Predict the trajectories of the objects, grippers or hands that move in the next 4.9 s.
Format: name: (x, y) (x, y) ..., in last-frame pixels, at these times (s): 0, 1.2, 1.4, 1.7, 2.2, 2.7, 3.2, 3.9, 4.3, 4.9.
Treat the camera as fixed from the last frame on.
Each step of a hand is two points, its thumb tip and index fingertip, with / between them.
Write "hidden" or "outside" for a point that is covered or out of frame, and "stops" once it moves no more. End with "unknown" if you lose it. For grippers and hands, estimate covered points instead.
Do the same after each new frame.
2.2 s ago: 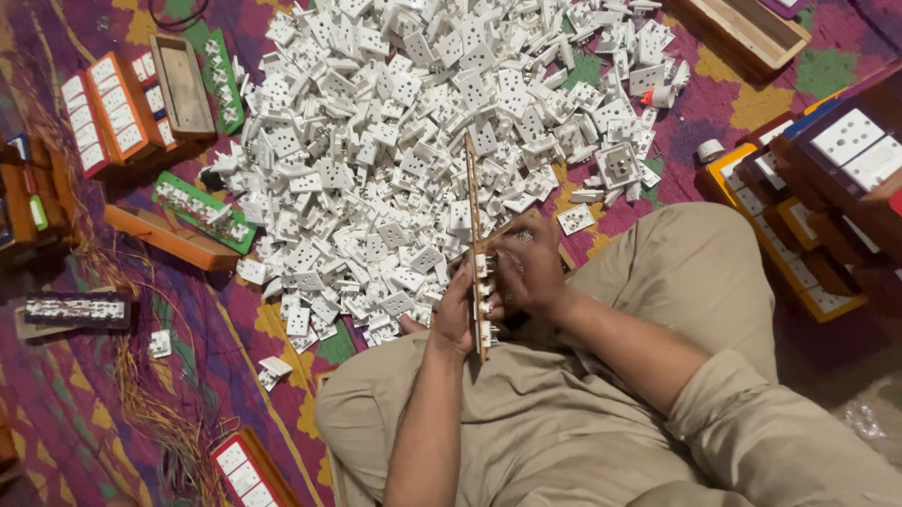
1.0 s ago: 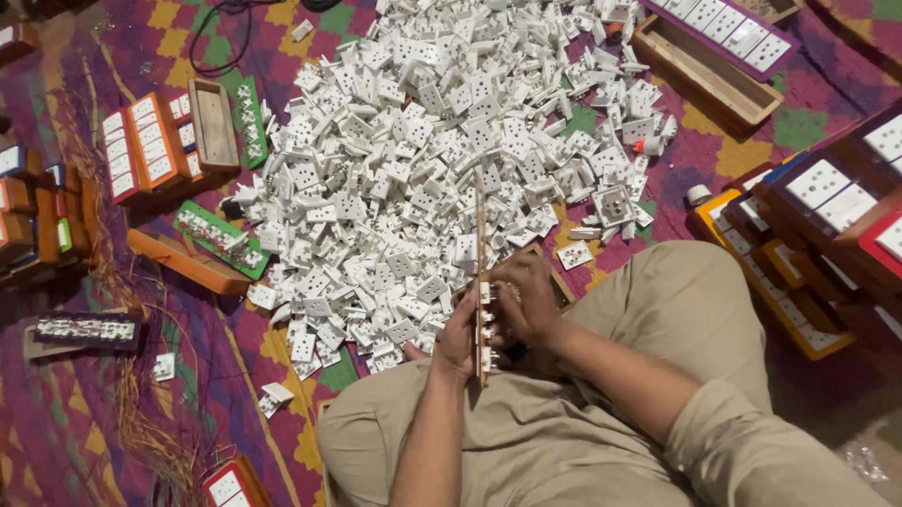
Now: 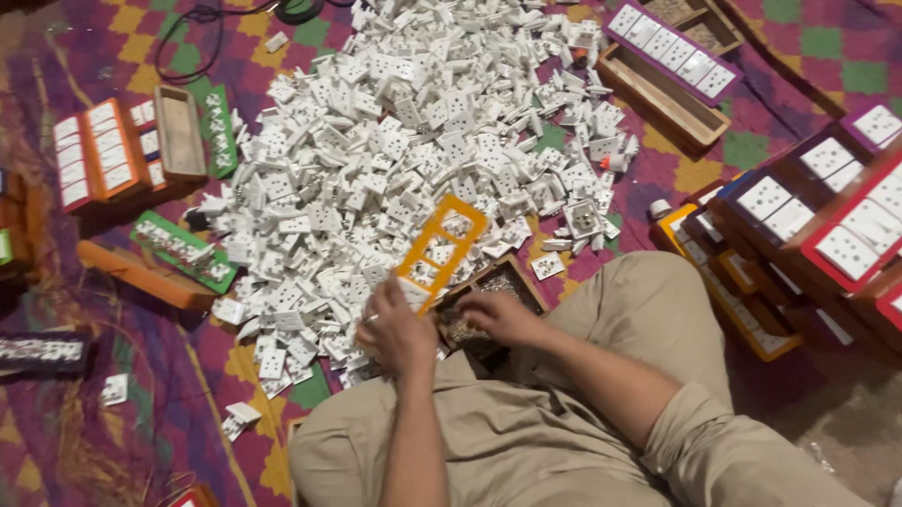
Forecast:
yellow switchboard faceplate: (426, 273) (456, 280) (446, 280) (425, 269) (436, 280) (471, 276) (474, 287) (461, 261) (441, 310) (449, 312)
white socket module: hidden hidden (488, 331) (483, 325) (479, 290) hidden hidden hidden (440, 314) (450, 314)
left hand: (428, 312)/(394, 268) (444, 303)/(440, 257) (441, 302)/(425, 259) (431, 307)/(400, 259) (434, 312)/(416, 265) (460, 302)/(447, 263) (470, 292)/(461, 249) (397, 283)/(404, 247) (362, 306)/(419, 263) (373, 300)/(434, 262)
right hand: (463, 310)/(452, 300) (506, 255)/(512, 253) (499, 255)/(508, 252) (502, 316)/(481, 297) (483, 306)/(493, 272) (474, 290)/(487, 276) (484, 299)/(479, 269) (478, 303)/(487, 261) (512, 269)/(507, 256) (448, 322)/(432, 307)

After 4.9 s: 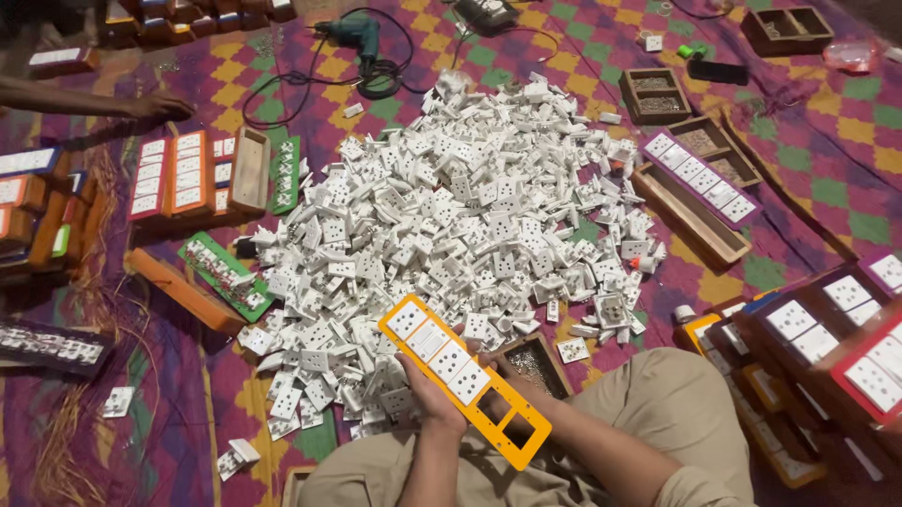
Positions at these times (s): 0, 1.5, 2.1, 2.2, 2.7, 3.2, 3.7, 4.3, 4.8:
yellow switchboard faceplate: (465, 380) (473, 392) (477, 380) (472, 380) (459, 387) (482, 382) (479, 385) (467, 385) (445, 380)
white socket module: (469, 382) (489, 398) (489, 389) (483, 388) (466, 387) (490, 387) (488, 393) (476, 393) (448, 380)
left hand: (394, 354)/(458, 327) (412, 370)/(477, 344) (422, 370)/(480, 343) (413, 369)/(471, 344) (387, 379)/(441, 346) (415, 364)/(469, 338) (416, 363)/(474, 343) (396, 365)/(460, 338) (369, 377)/(407, 334)
right hand: (462, 391)/(447, 372) (498, 424)/(491, 410) (490, 427)/(485, 409) (484, 433)/(476, 405) (655, 492)/(650, 484) outside outside (604, 415)/(594, 399) (481, 425)/(457, 404)

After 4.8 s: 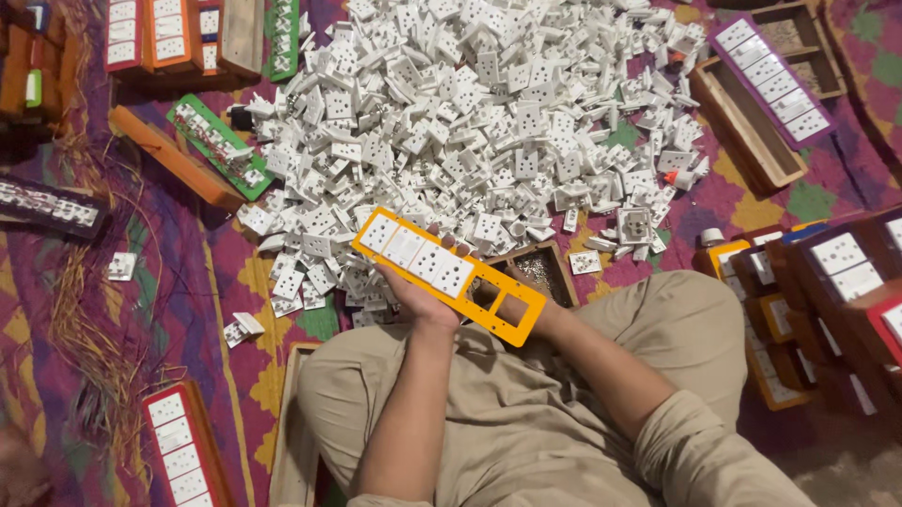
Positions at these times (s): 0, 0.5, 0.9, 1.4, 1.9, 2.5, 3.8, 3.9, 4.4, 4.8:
yellow switchboard faceplate: (448, 276) (464, 278) (479, 274) (491, 277) (494, 277) (482, 278) (481, 249) (473, 247) (461, 243) (470, 242)
white socket module: (451, 276) (472, 284) (489, 284) (502, 290) (505, 290) (493, 289) hidden hidden hidden hidden
left hand: (372, 265)/(413, 227) (390, 258)/(457, 231) (411, 253)/(480, 233) (426, 250)/(497, 232) (434, 251)/(506, 235) (419, 250)/(489, 234) (480, 252)/(480, 236) (468, 247)/(467, 230) (461, 254)/(463, 229) (468, 257)/(470, 228)
right hand: (479, 321)/(458, 300) (491, 309)/(485, 307) (526, 263)/(521, 261) (524, 287)/(525, 279) (530, 288)/(524, 279) (519, 307)/(522, 270) (528, 292)/(516, 287) (540, 278)/(538, 271) (523, 291)/(521, 290) (518, 280)/(519, 274)

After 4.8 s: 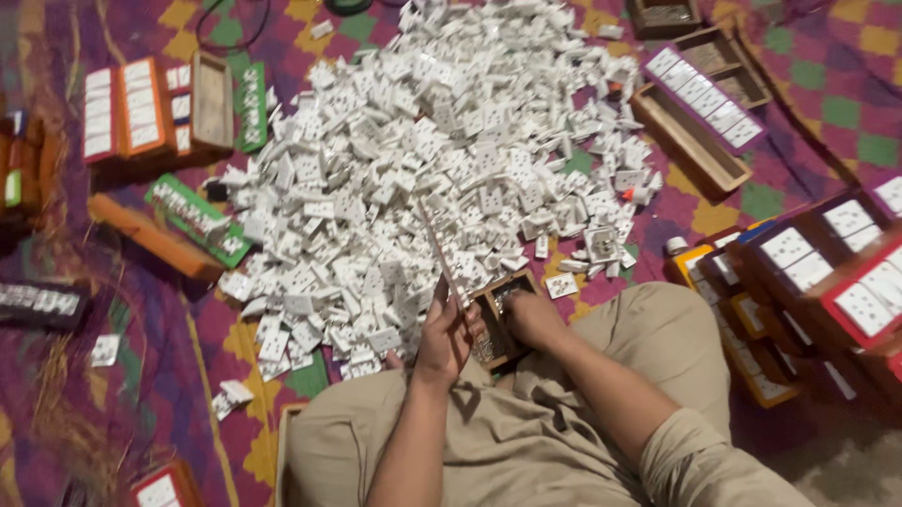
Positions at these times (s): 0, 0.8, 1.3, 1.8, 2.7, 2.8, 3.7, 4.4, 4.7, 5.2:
yellow switchboard faceplate: (451, 282) (463, 281) (462, 278) (463, 300) (465, 312) (464, 313) (466, 312) (466, 261) (484, 275) (412, 279)
white socket module: hidden hidden hidden hidden hidden hidden hidden (462, 262) (472, 288) (408, 282)
left hand: (450, 297)/(450, 268) (460, 288)/(460, 261) (462, 291)/(463, 262) (458, 304)/(462, 276) (459, 315)/(461, 286) (460, 315)/(461, 287) (461, 319)/(465, 288) (454, 284)/(436, 284) (487, 305)/(440, 262) (420, 282)/(414, 273)
right hand: (504, 312)/(504, 306) (502, 316)/(493, 300) (508, 305)/(510, 302) (503, 297)/(502, 289) (480, 323)/(479, 315) (480, 324)/(480, 314) (500, 321)/(494, 302) (536, 272)/(522, 275) (526, 250)/(525, 262) (504, 273)/(509, 271)

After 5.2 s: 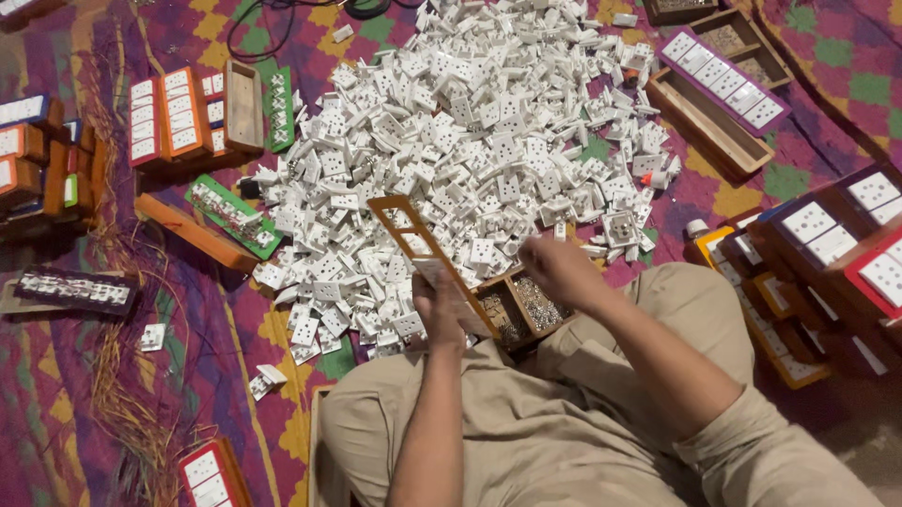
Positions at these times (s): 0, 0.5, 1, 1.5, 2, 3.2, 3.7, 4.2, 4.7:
yellow switchboard faceplate: (434, 269) (478, 276) (488, 278) (489, 278) (494, 286) (501, 297) (515, 294) stops
left hand: (442, 271)/(436, 263) (464, 264)/(476, 285) (474, 264)/(493, 278) (476, 261)/(492, 279) (481, 272)/(499, 290) (489, 275)/(509, 291) (508, 274)/(523, 287) (510, 277)/(535, 291) (508, 282)/(533, 292)
right hand: (524, 261)/(528, 259) (530, 302)/(525, 304) (531, 299)/(523, 294) (535, 301)/(526, 300) (523, 265)/(522, 262) (506, 283)/(507, 275) (521, 281)/(522, 273) (520, 280)/(523, 273) (523, 287)/(527, 281)

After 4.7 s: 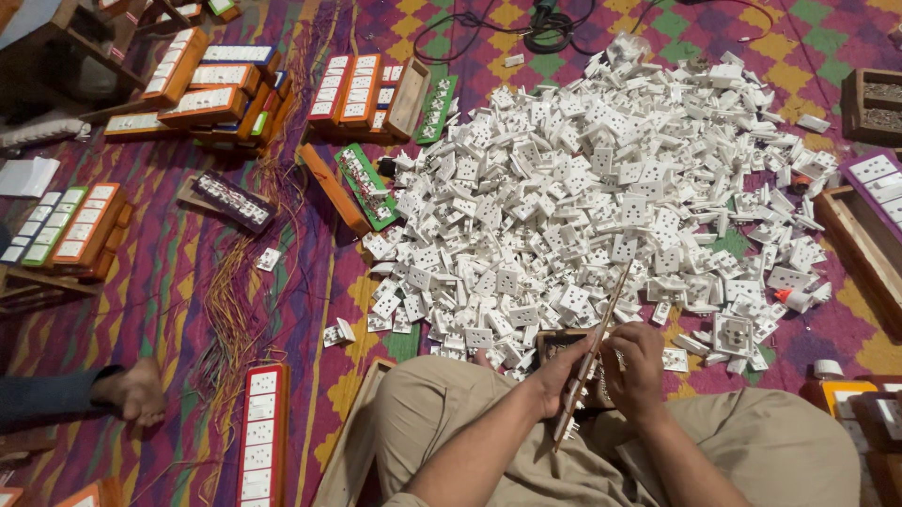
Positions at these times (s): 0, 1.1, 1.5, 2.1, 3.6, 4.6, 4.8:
yellow switchboard faceplate: (592, 356) (611, 351) (612, 350) (609, 352) (562, 336) (507, 277) (513, 279)
white socket module: hidden hidden hidden hidden (569, 322) (516, 271) (522, 272)
left hand: (587, 336)/(608, 355) (608, 335)/(628, 355) (608, 332)/(621, 360) (608, 336)/(620, 367) (548, 305)/(597, 336) (523, 301)/(497, 249) (527, 300)/(501, 249)
right hand: (602, 347)/(610, 342) (618, 359)/(626, 341) (610, 370)/(617, 346) (629, 348)/(632, 327) (625, 343)/(626, 319) (645, 315)/(665, 288) (602, 315)/(625, 280)

